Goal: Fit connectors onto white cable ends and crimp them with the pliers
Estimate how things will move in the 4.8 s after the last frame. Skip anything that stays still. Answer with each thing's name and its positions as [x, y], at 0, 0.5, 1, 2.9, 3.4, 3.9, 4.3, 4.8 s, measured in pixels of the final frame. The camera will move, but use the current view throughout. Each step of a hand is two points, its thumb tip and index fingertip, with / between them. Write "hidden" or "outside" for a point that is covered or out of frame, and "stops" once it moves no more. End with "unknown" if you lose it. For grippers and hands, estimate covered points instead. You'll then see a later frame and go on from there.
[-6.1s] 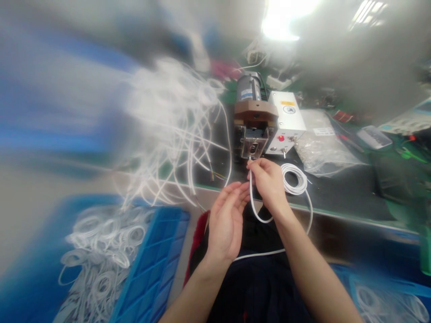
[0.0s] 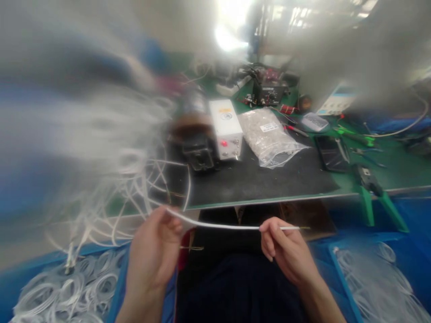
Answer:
coiled white cable: [205, 225] [179, 232] [176, 222] [205, 213] [171, 173] [164, 173] stops
left hand: [170, 207]/[169, 210] [253, 252]/[259, 242] [254, 233]/[257, 236] [173, 210]/[175, 199] [160, 186]/[168, 178] unknown
right hand: [269, 221]/[257, 224] [246, 240]/[249, 271] [243, 255]/[241, 258] [292, 205]/[286, 211] unknown

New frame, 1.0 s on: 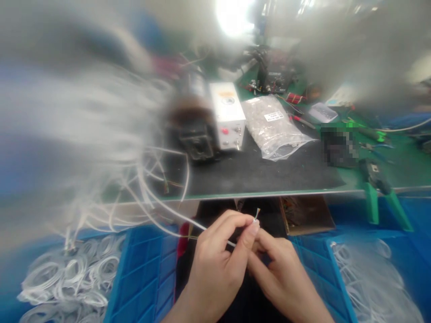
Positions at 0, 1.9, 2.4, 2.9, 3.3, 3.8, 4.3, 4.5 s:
coiled white cable: [172, 213] [203, 204] [169, 161] [159, 161] stops
left hand: [254, 227]/[257, 230] [169, 200]/[171, 189] [157, 174]/[166, 167] unknown
right hand: [241, 248]/[238, 251] [297, 200]/[289, 207] unknown

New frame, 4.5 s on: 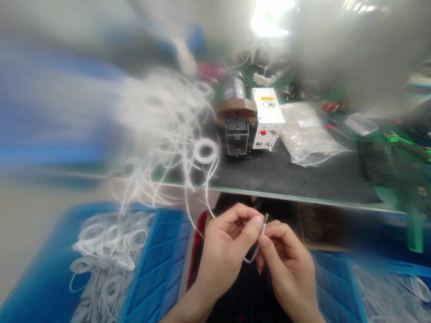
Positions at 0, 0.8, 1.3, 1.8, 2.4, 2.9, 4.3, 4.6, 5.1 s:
left hand: [261, 218]/[261, 224] [267, 224]/[269, 226] [271, 225]/[272, 227] [275, 227]/[276, 232] [275, 229]/[276, 235] [269, 224]/[269, 228] [262, 224]/[265, 232] [264, 225]/[269, 234] [263, 224]/[266, 231]
right hand: [259, 237]/[259, 245] [268, 233]/[267, 233] [279, 221]/[278, 220] [277, 222]/[279, 232] [275, 218]/[277, 228] [277, 227]/[277, 224] [270, 238]/[273, 246] [279, 229]/[281, 230] [270, 230]/[273, 243]

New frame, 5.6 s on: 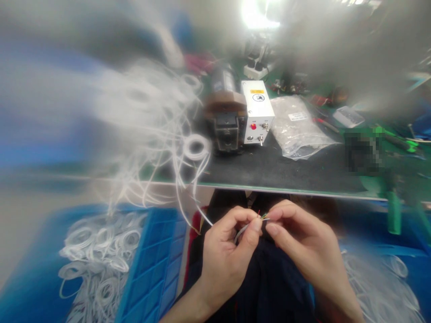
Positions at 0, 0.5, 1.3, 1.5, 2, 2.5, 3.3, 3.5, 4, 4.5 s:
coiled white cable: [196, 147] [196, 147] [195, 147] [195, 146] [196, 147] [199, 146] [198, 147] [199, 146] [198, 146] [211, 143]
left hand: [256, 220]/[260, 227] [260, 224]/[265, 229] [264, 227]/[268, 234] [263, 226]/[267, 233] [266, 222]/[270, 223] [271, 221]/[274, 227] [274, 220]/[278, 226] [272, 218]/[276, 226] [276, 215]/[282, 219] [306, 204]/[308, 213]
right hand: [266, 222]/[268, 228] [268, 221]/[269, 223] [268, 219]/[270, 226] [267, 217]/[270, 225] [276, 214]/[277, 225] [277, 211]/[280, 223] [281, 211]/[282, 222] [281, 215]/[281, 217] [286, 207]/[286, 218] [313, 198]/[312, 208]

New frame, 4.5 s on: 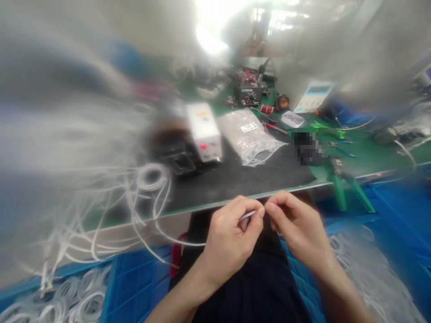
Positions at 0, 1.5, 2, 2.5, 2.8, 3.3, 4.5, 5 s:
coiled white cable: [152, 177] [175, 169] [183, 165] [180, 171] [179, 171] [177, 171] [179, 169] [165, 173]
green-handled crimping pliers: [343, 178] [347, 178] [332, 189] [311, 189] [308, 190] [307, 190] [311, 191] [353, 182]
left hand: [260, 211]/[263, 219] [291, 188]/[291, 194] [301, 195]/[304, 201] [298, 197]/[303, 204] [297, 196]/[304, 203] [298, 197]/[305, 203] [300, 198]/[303, 204] [276, 194]/[276, 200]
right hand: [265, 204]/[267, 213] [336, 190]/[347, 185] [320, 233]/[307, 201] [295, 228]/[296, 216] [293, 226]/[296, 218] [293, 225]/[296, 218] [296, 220]/[297, 214] [336, 195]/[359, 189]

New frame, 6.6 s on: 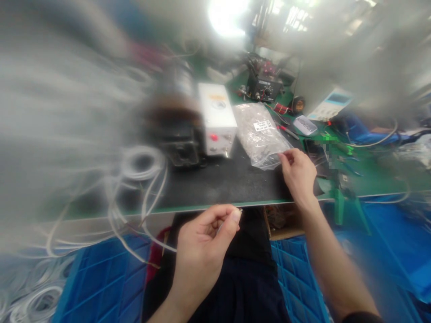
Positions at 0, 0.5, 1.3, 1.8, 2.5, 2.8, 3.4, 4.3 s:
small clear plastic connector: [282, 155] [270, 204] [268, 222] [262, 223] [262, 231] [261, 238] [261, 244] [258, 246]
left hand: [237, 211]/[239, 216] [247, 217]/[250, 224] [253, 227]/[258, 237] [254, 227]/[259, 238] [256, 236]/[263, 242] [256, 245]/[266, 249] [255, 247]/[264, 246] [256, 249]/[257, 247]
right hand: [281, 155]/[282, 157] [272, 203]/[267, 198] [271, 210]/[271, 222] [266, 218]/[264, 221] [264, 231]/[263, 230] [264, 239]/[263, 239] [264, 247]/[264, 246] [262, 248]/[260, 247]

